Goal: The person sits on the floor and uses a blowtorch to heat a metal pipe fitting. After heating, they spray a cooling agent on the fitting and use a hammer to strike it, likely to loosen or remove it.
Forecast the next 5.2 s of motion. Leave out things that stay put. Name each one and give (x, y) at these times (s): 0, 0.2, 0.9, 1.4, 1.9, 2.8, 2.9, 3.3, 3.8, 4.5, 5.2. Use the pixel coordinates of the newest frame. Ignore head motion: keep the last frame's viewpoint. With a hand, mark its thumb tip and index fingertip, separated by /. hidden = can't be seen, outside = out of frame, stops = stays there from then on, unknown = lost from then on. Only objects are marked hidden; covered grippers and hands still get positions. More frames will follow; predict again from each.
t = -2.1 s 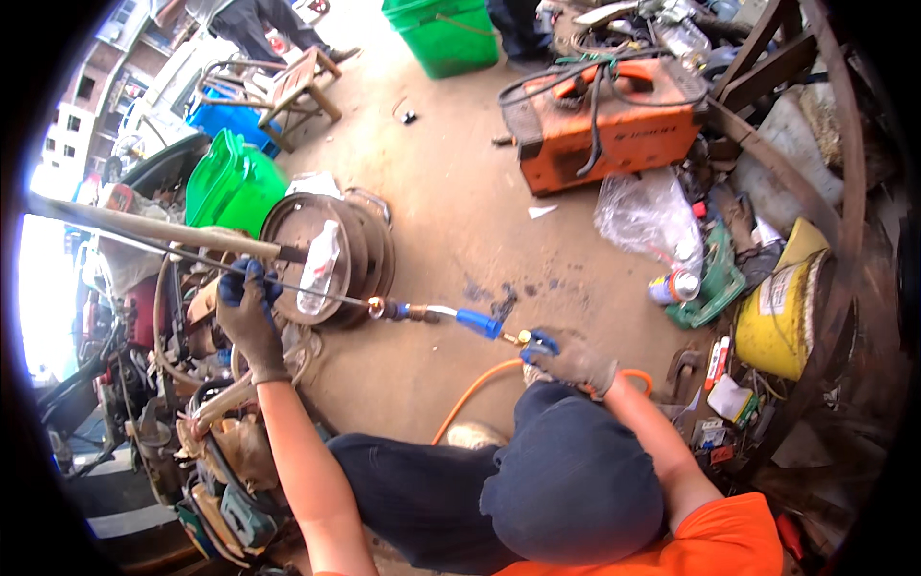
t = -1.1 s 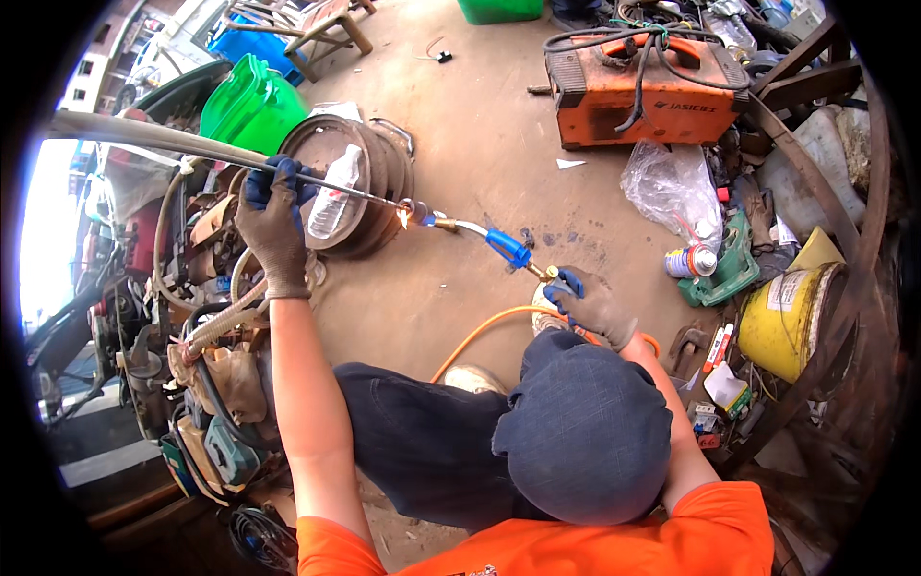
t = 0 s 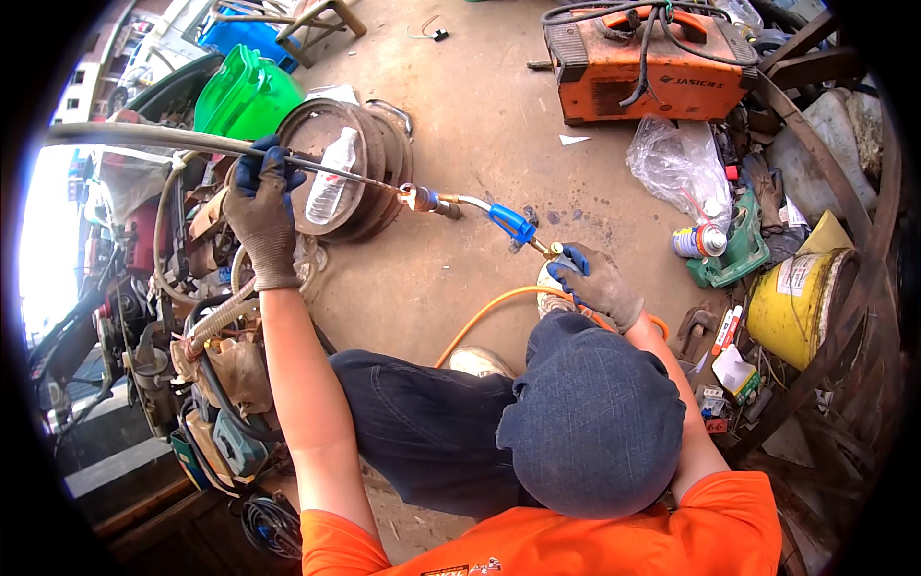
blue gas blowtorch with orange hose: (517, 226) (517, 226) (518, 231) (518, 230) (514, 232) (521, 226) (520, 226) (527, 223) (541, 207) (595, 206) (594, 201)
left hand: (274, 149)/(274, 138) (275, 149)/(275, 137) (269, 153)/(270, 136) (279, 154)/(279, 139) (281, 157)/(283, 142) (279, 155)/(281, 141) (275, 158)/(277, 142) (268, 160)/(268, 140) (247, 159)/(249, 140) (271, 146)/(272, 130) (287, 155)/(289, 140)
right hand: (558, 273)/(557, 256) (555, 269)/(559, 262) (557, 272)/(561, 256) (560, 269)/(554, 239) (556, 266)/(555, 231) (553, 269)/(556, 231) (549, 273)/(553, 225) (556, 262)/(557, 234) (562, 238)/(563, 227) (614, 241)/(621, 218) (710, 260)/(734, 241)

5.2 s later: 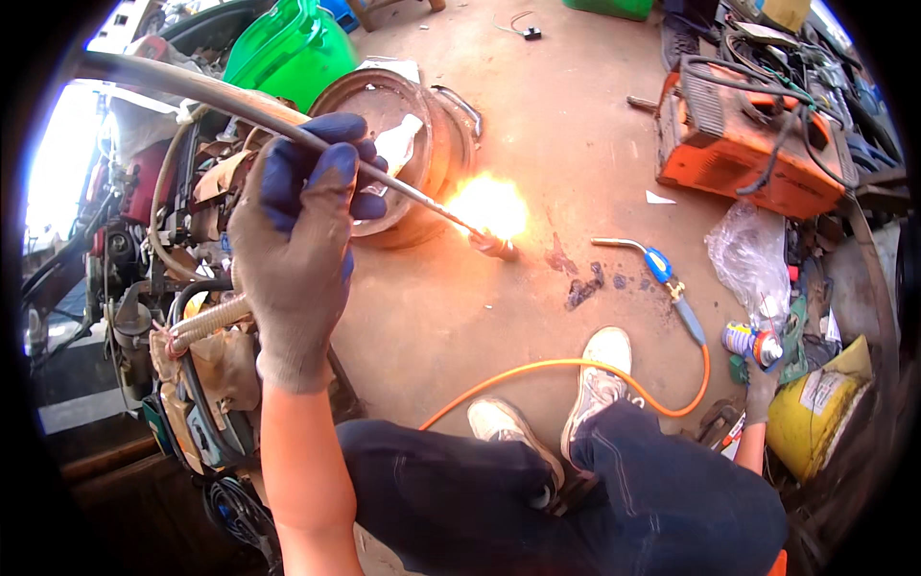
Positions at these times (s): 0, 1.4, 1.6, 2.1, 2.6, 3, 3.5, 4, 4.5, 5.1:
long metal rod with cylindrical fitting: (386, 179) (397, 172) (401, 172) (396, 159) (402, 153) (415, 172) (428, 190) (401, 165) (365, 162) (411, 166)
aerosol spray can: (750, 343) (553, 293) (549, 291) (544, 289) (535, 274) (538, 281) (598, 301) (571, 281) (619, 305) (737, 423)
left hand: (342, 152)/(348, 124) (379, 130)/(381, 109) (382, 129)/(381, 110) (373, 126)/(376, 106) (340, 156)/(330, 116) (328, 174)/(324, 138) (304, 212)/(299, 182) (289, 215)/(286, 188) (298, 150)/(296, 134) (358, 131)/(350, 115)
right hand: (749, 356)/(774, 341) (551, 322)/(538, 248) (547, 316)/(534, 246) (543, 316)/(531, 243) (533, 311)/(521, 232) (537, 304)/(524, 229) (593, 335)/(594, 253) (569, 322)/(570, 241) (613, 339)/(631, 257) (719, 381)/(751, 338)

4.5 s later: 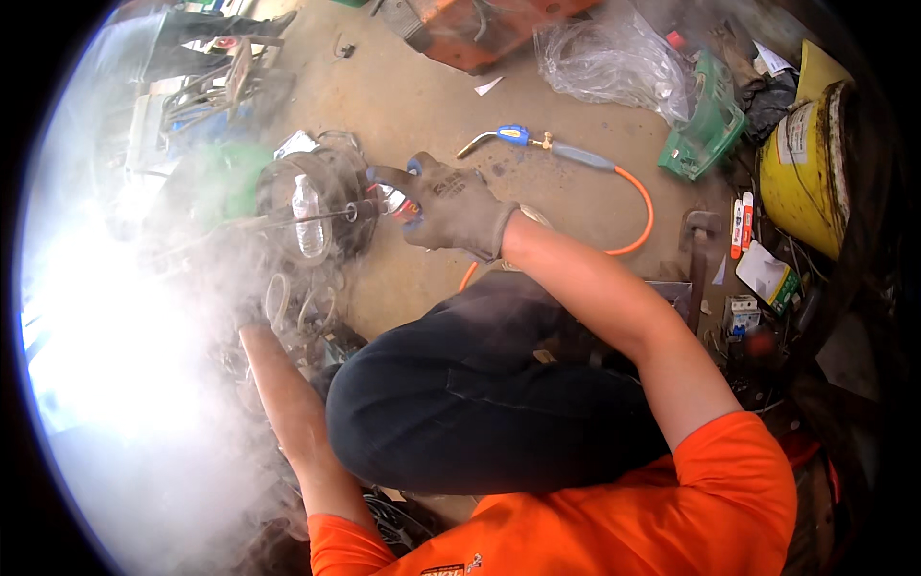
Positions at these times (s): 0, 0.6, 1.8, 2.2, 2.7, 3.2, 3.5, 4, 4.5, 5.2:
long metal rod with cylindrical fitting: (281, 223) (288, 213) hidden (293, 209) (286, 203) (279, 201) (280, 193) (282, 218) (286, 218) (248, 219)
aerosol spray can: (400, 203) (591, 205) hidden (664, 181) (629, 107) (626, 125) stops
left hand: (244, 243)/(241, 236) (252, 220)/(249, 214) (241, 165)/(244, 150) (234, 192)/(235, 187) (233, 196)/(237, 193) (235, 201)/(238, 199) (239, 191)/(243, 189) (238, 219)/(241, 212) (229, 227)/(238, 209) (190, 218)/(223, 207)
right hand: (412, 225)/(381, 173) (565, 194)/(574, 133) (643, 126)/(643, 73) (645, 195)/(667, 124) (624, 113)/(644, 69) outside (365, 203)/(363, 175) (542, 141)/(543, 121) (689, 213)/(698, 213) (703, 265)/(711, 258)

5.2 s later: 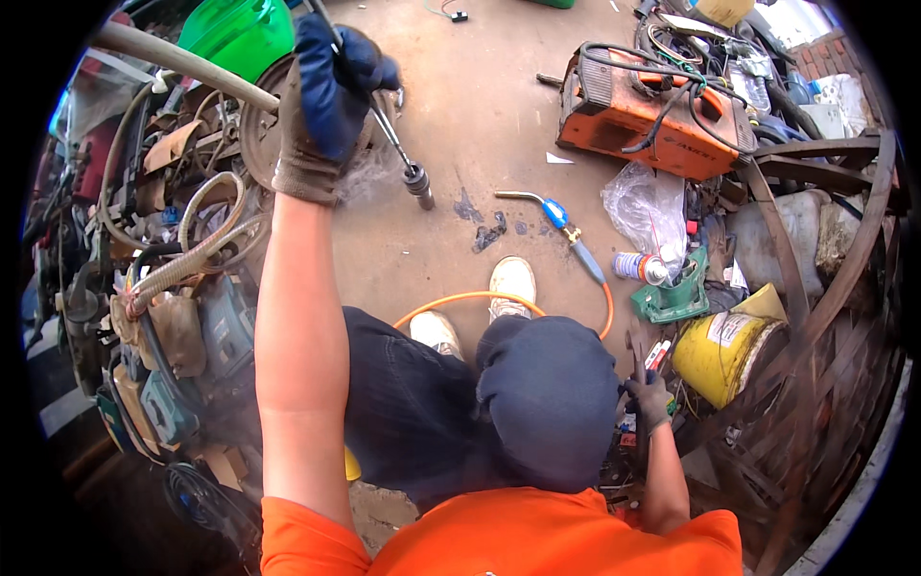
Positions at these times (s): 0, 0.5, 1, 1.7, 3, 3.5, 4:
long metal rod with cylindrical fitting: (380, 115) (389, 80) (411, 128) (387, 112) (389, 123) (387, 105) (386, 103)
rusty claw hammer: (640, 372) (491, 155) (475, 168) (485, 175) (468, 167) hidden (521, 188)
left hand: (300, 25)/(354, 63) outside/(354, 26) outside/(389, 23) outside/(345, 28) outside outside outside/(351, 24)
right hand: (629, 376)/(633, 374) (498, 201)/(514, 183) (475, 195)/(498, 184) (488, 213)/(504, 200) (469, 201)/(491, 190) outside (522, 224)/(536, 209)

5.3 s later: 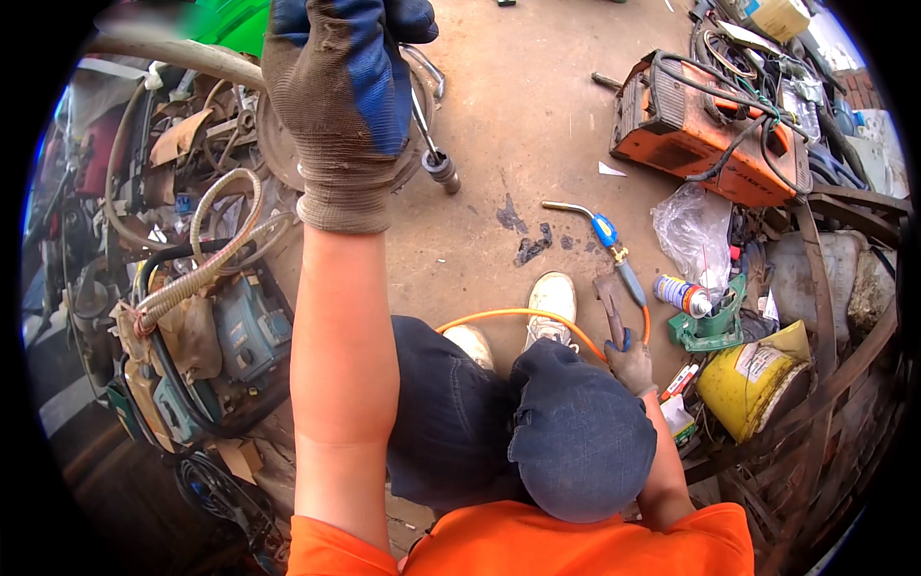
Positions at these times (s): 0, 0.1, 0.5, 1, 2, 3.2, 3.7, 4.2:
long metal rod with cylindrical fitting: (419, 115) (412, 114) (404, 109) (396, 109) (413, 88) (466, 101) (483, 153) (547, 191)
rusty claw hammer: (616, 325) (616, 324) (613, 322) (610, 323) (610, 329) (582, 224) (536, 192) (566, 186)
right hand: (610, 343)/(621, 337) (610, 342)/(621, 336) (609, 341)/(619, 335) (606, 343)/(617, 336) (607, 347)/(617, 342) (569, 250)/(584, 238) (537, 217)/(558, 206) (587, 198)/(603, 188)

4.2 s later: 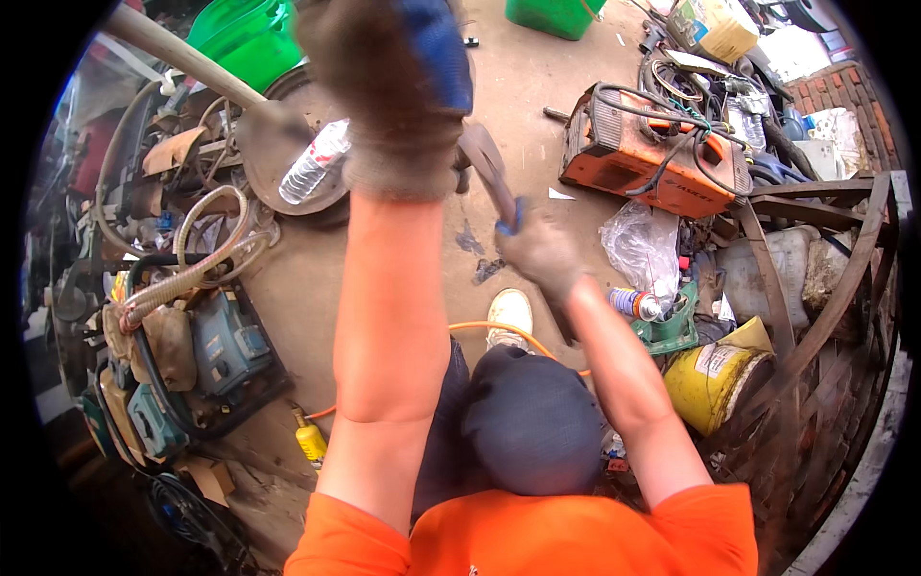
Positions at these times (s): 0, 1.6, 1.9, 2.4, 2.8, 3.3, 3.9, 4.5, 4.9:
long metal rod with cylindrical fitting: (462, 176) (437, 178) (440, 169) (432, 180) (428, 168) (435, 179) (353, 141) (323, 144) (309, 177)
rusty claw hammer: (502, 199) (488, 231) (877, 154) (522, 235) (549, 184) (512, 234) (551, 320) (579, 342) (580, 368)
left hand: outside outside outside outside outside outside (198, 42)/(283, 28) (178, 69)/(224, 71) (165, 125)/(157, 157)
right hand: (519, 206)/(534, 199) (479, 251)/(497, 238) (855, 135)/(830, 101) (509, 258)/(526, 243) (522, 202)/(542, 192) (516, 243)/(532, 225) (552, 348)/(562, 345) (574, 366)/(574, 372) (529, 286)/(541, 279)

